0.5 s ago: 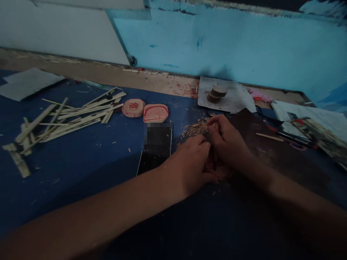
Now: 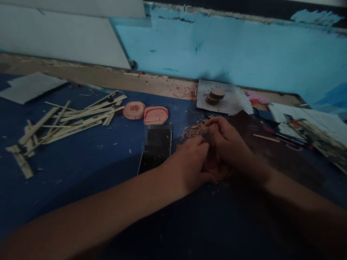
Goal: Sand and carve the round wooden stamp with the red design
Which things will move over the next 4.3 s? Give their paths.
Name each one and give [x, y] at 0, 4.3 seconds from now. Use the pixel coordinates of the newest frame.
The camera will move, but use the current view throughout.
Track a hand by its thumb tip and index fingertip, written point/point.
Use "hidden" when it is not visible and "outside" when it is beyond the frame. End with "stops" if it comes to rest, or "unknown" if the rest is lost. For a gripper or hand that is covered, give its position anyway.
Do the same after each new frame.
left hand: [218, 182]/[211, 156] [217, 192]/[218, 161]
right hand: [210, 127]/[207, 126] [243, 196]/[227, 181]

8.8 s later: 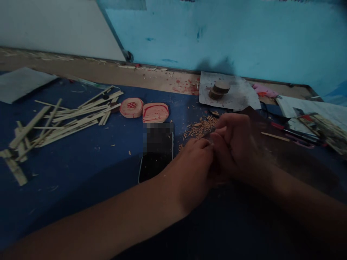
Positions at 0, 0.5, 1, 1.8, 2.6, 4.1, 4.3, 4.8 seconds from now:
left hand: [224, 176]/[224, 164] [221, 180]/[221, 165] [220, 175]/[219, 157] [180, 142]/[162, 120] [166, 149]/[154, 121] [172, 131]/[155, 134] [173, 131]/[155, 132] [166, 118]/[160, 128]
right hand: [212, 139]/[216, 129] [214, 131]/[213, 124] [226, 138]/[225, 121] [234, 137]/[237, 120] stops

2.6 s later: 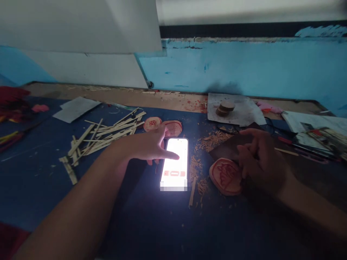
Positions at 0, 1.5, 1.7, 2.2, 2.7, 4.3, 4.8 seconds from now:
round wooden stamp with red design: [226, 176] [226, 176] [226, 176] [226, 176] [226, 176] [236, 156] [233, 176]
left hand: [182, 159]/[170, 135] [186, 144]/[171, 146] [186, 144]/[172, 145] [181, 133]/[176, 142] [179, 155]/[166, 146] [245, 178]/[240, 141] [225, 136]/[251, 160]

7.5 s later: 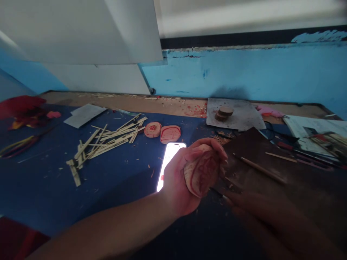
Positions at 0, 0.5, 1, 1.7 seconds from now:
left hand: [203, 148]/[221, 152] [194, 143]/[214, 145] [197, 148]/[211, 148] [199, 145]/[216, 142]
right hand: [236, 215]/[218, 213] [234, 214]/[216, 195] [235, 209]/[217, 203] [242, 207]/[220, 192]

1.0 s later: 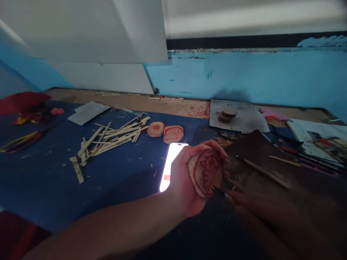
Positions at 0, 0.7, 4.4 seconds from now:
round wooden stamp with red design: [206, 172] [208, 171] [226, 184]
left hand: [202, 148]/[217, 149] [204, 146]/[222, 143] [218, 149]/[249, 164]
right hand: [240, 211]/[221, 204] [246, 209]/[224, 193] unknown

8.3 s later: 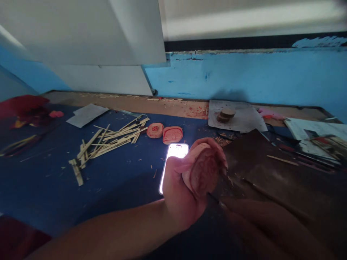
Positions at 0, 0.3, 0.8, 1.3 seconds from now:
left hand: [190, 157]/[218, 153] [186, 157]/[212, 148] stops

